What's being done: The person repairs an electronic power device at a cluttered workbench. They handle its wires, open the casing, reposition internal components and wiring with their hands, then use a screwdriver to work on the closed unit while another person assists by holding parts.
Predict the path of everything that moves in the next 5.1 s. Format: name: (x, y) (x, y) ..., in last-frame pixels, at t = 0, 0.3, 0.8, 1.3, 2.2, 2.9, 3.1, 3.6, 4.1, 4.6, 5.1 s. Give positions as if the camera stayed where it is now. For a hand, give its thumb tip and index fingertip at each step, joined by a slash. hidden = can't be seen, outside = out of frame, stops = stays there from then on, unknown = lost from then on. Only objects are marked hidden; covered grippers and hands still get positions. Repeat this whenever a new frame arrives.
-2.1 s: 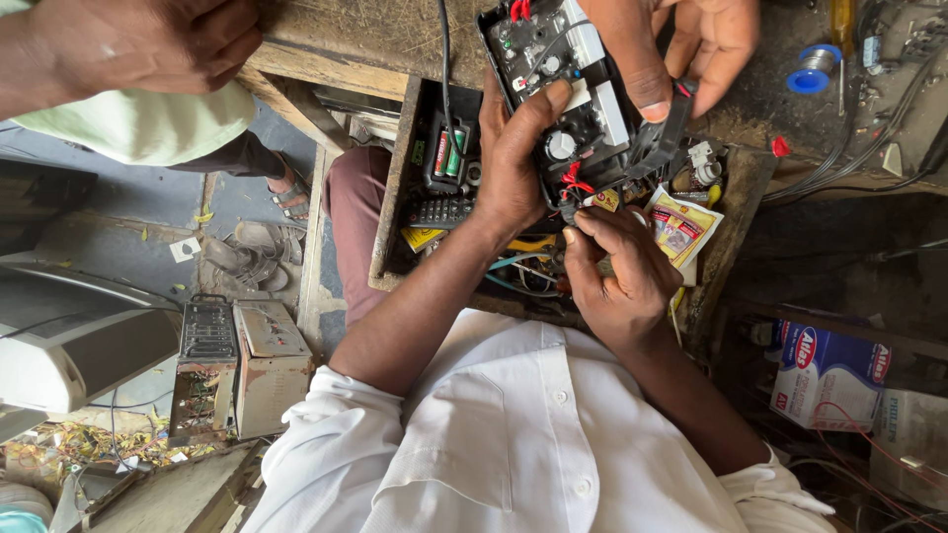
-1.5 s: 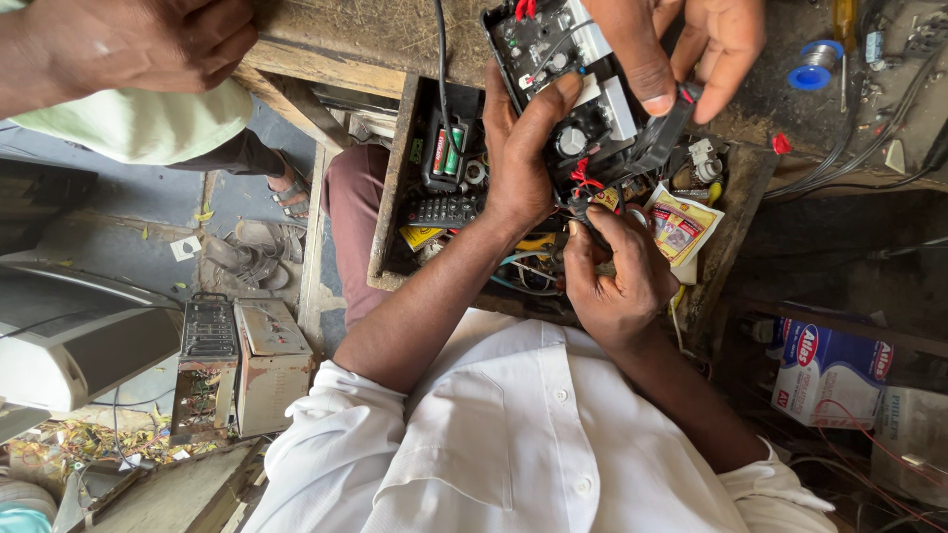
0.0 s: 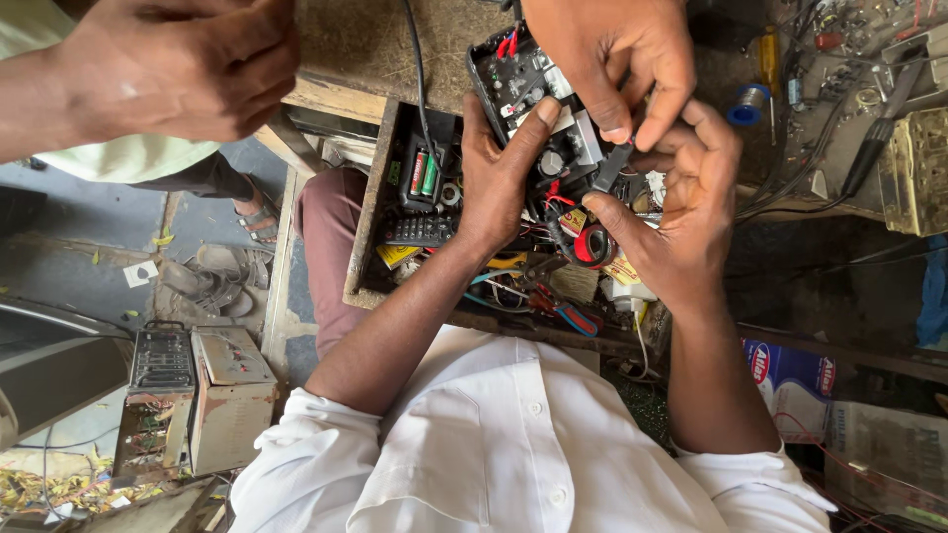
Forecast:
black power device with circuit board and cables: (542, 118) (545, 121) (548, 116) (552, 116) (544, 123) (546, 121) (544, 123) (548, 124) (550, 142) (545, 140) (550, 148)
left hand: (544, 108)/(522, 88) (548, 119)/(528, 87) (562, 162)/(552, 155) (554, 124)/(525, 107) (552, 100)/(491, 76) (547, 117)/(528, 93) (548, 116)/(530, 89) (548, 121)/(543, 108) (556, 144)/(545, 114) (550, 146)/(538, 116) (551, 153)/(528, 141)
right hand: (588, 191)/(686, 104) (592, 203)/(683, 123) (605, 210)/(687, 135) (586, 214)/(625, 172) (570, 222)/(621, 184) (577, 226)/(636, 176) (598, 203)/(615, 174) (588, 199)/(580, 169) (653, 156)/(648, 130) (566, 67)/(578, 20) (522, 70)/(543, 26)

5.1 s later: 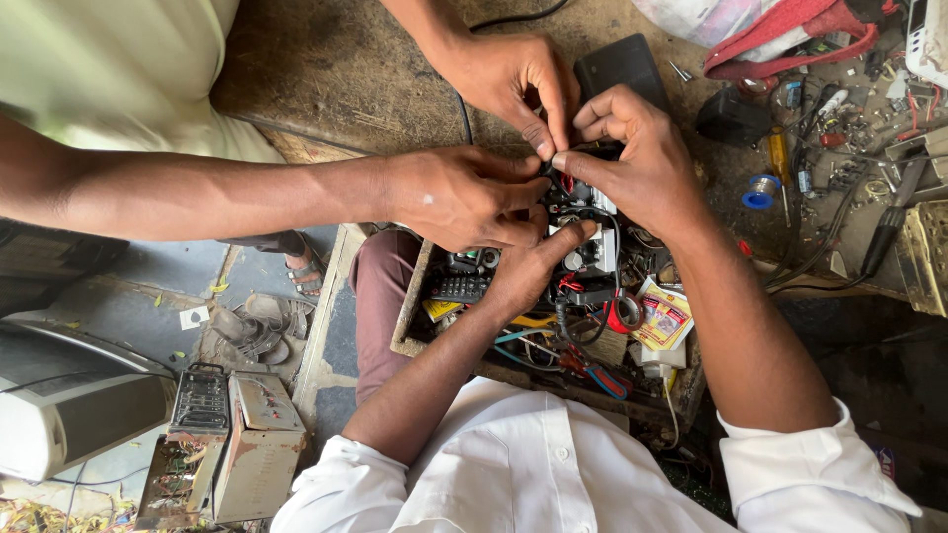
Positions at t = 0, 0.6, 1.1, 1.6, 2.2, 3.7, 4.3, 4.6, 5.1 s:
black power device with circuit board and cables: (584, 225) (590, 219) (589, 217) (591, 212) (597, 225) (600, 237) (607, 245) (603, 245) (595, 250)
black plastic casing cover: (619, 74) (619, 74) (627, 97) (670, 138) (566, 215) (540, 232) (541, 233) (567, 243) (591, 252)
left hand: (585, 230)/(564, 218) (585, 234)/(579, 231) (587, 217)/(565, 217) (596, 213)/(567, 201) (578, 199)/(593, 185) (592, 202)/(579, 165) (614, 211)/(607, 183) (610, 220)/(623, 212) (575, 239)/(585, 221)
right hand: (561, 160)/(580, 127) (620, 109)/(636, 79) (595, 122)/(650, 36) (680, 142)/(715, 70) (630, 229)/(661, 144) (632, 239)/(663, 160) (613, 257)/(642, 168) (605, 269)/(643, 188) (632, 301)/(618, 265)

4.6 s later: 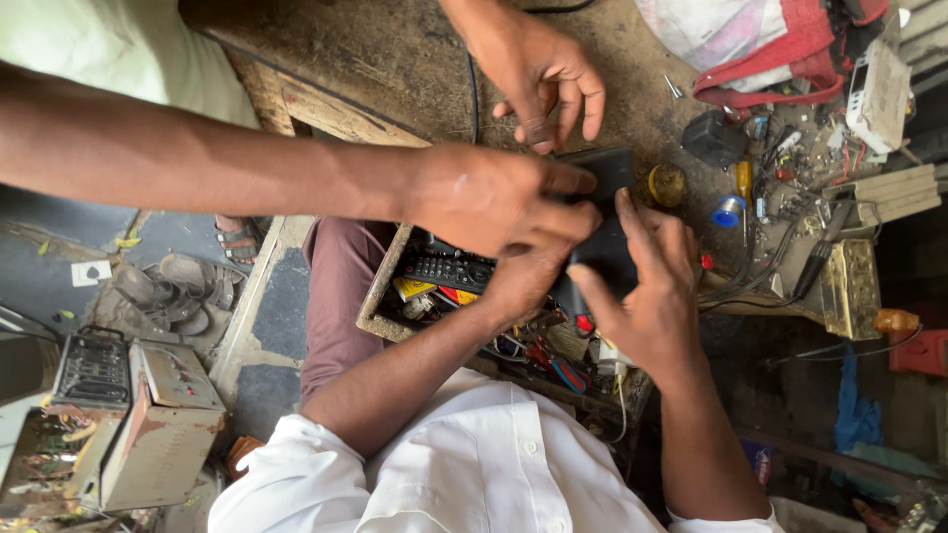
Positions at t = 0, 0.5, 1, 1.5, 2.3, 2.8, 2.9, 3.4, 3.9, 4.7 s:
black power device with circuit board and cables: (581, 244) (570, 248) (561, 249) (548, 258) (541, 254) (545, 227) (547, 220) (545, 216) (559, 192) (539, 164)
black plastic casing cover: (604, 230) (581, 244) (568, 247) (541, 256) (537, 250) (567, 224) (571, 218) (570, 213) (542, 183) (502, 142)
left hand: (589, 220)/(597, 215) (553, 235)/(562, 219) (558, 215)/(575, 221) (523, 222)/(536, 215) (536, 233)/(541, 210) (593, 249)/(536, 219) (593, 239)/(528, 218) (602, 227)/(522, 211) (564, 209)/(537, 188) (548, 170)/(480, 160)
right hand: (583, 267)/(632, 192) (603, 301)/(590, 265) (582, 297)/(581, 267) (534, 311)/(571, 266) (536, 316)/(561, 272) (572, 297)/(589, 246) (556, 310)/(602, 249) (537, 270)/(606, 254) (594, 253)/(581, 224) (596, 191)/(606, 189)

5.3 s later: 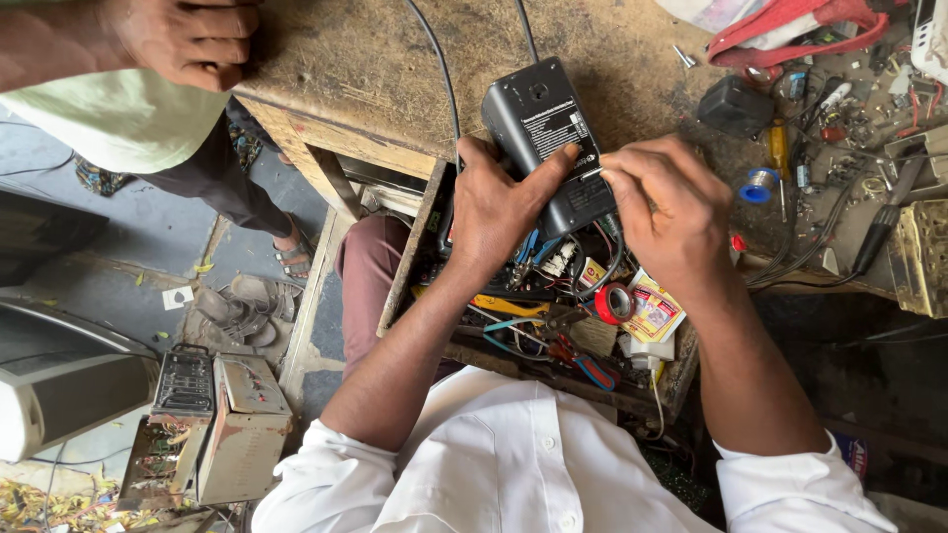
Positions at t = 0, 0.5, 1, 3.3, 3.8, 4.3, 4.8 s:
black power device with circuit board and cables: (551, 148) (549, 144) (551, 132) hidden (552, 143) (567, 134) (572, 134)
yellow-handled screwdriver: (779, 155) (779, 155) (779, 155) (779, 155) (779, 155) (784, 145) (915, 102)
blue solder spool: (758, 187) (758, 187) (758, 187) (758, 187) (758, 187) (777, 183) (785, 182)
red and blue handled cutters: (588, 369) (588, 369) (588, 369) (591, 375) (591, 349) stops
left hand: (572, 155)/(498, 161) (577, 157)/(499, 156) (576, 146)/(489, 82) unknown
right hand: (612, 169)/(614, 156) (593, 178)/(588, 166) (591, 163)/(599, 156) (585, 391)/(601, 367) (760, 235)/(766, 227) (763, 143)/(784, 143) (870, 126)/(933, 92)

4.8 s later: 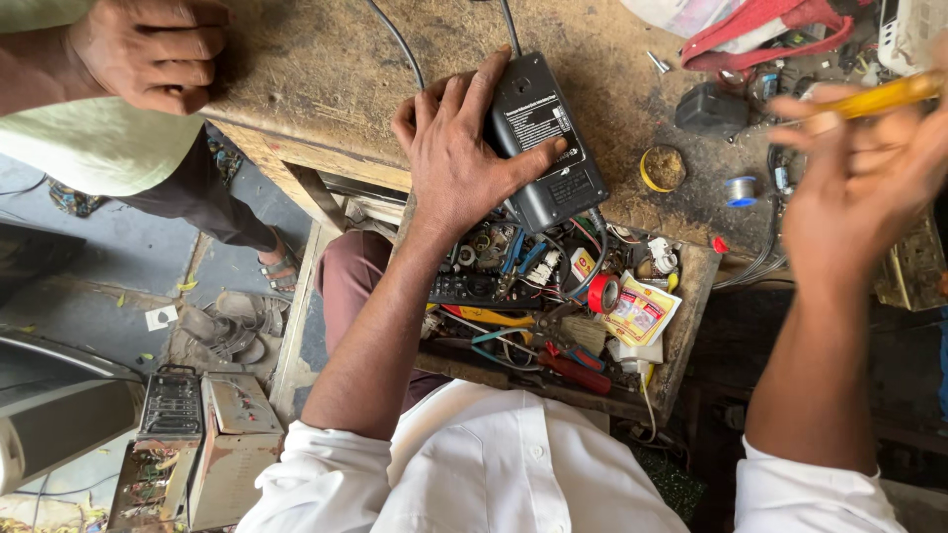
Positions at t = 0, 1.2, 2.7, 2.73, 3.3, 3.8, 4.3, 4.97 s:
yellow-handled screwdriver: (867, 104) (638, 133) (623, 135) (622, 132) (611, 117) (607, 125) (605, 120) (621, 130)
right hand: (829, 126)/(885, 92) (597, 131)/(645, 60) (584, 126)/(618, 65) (588, 128)/(617, 65) (590, 133)/(625, 50) (588, 134)/(619, 63) (592, 135)/(618, 55) (576, 145)/(614, 74)

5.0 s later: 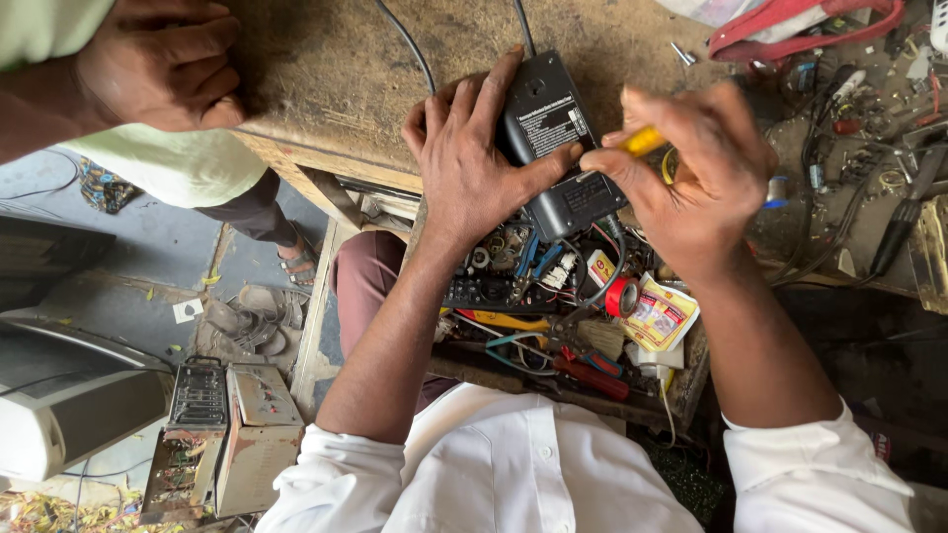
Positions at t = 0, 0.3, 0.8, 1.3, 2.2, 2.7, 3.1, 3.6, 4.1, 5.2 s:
yellow-handled screwdriver: (640, 142) (624, 131) (623, 130) (784, 31) (685, 55) (677, 60) (642, 44) (567, 74) stops
right hand: (594, 153)/(634, 83) (603, 149)/(628, 80) (594, 152)/(621, 81) (735, 53)/outside (692, 42)/(677, 44) (666, 67)/(688, 50) (614, 49)/(625, 32) (575, 82)/(555, 65) (558, 77)/(550, 50) (513, 70)/(555, 70)

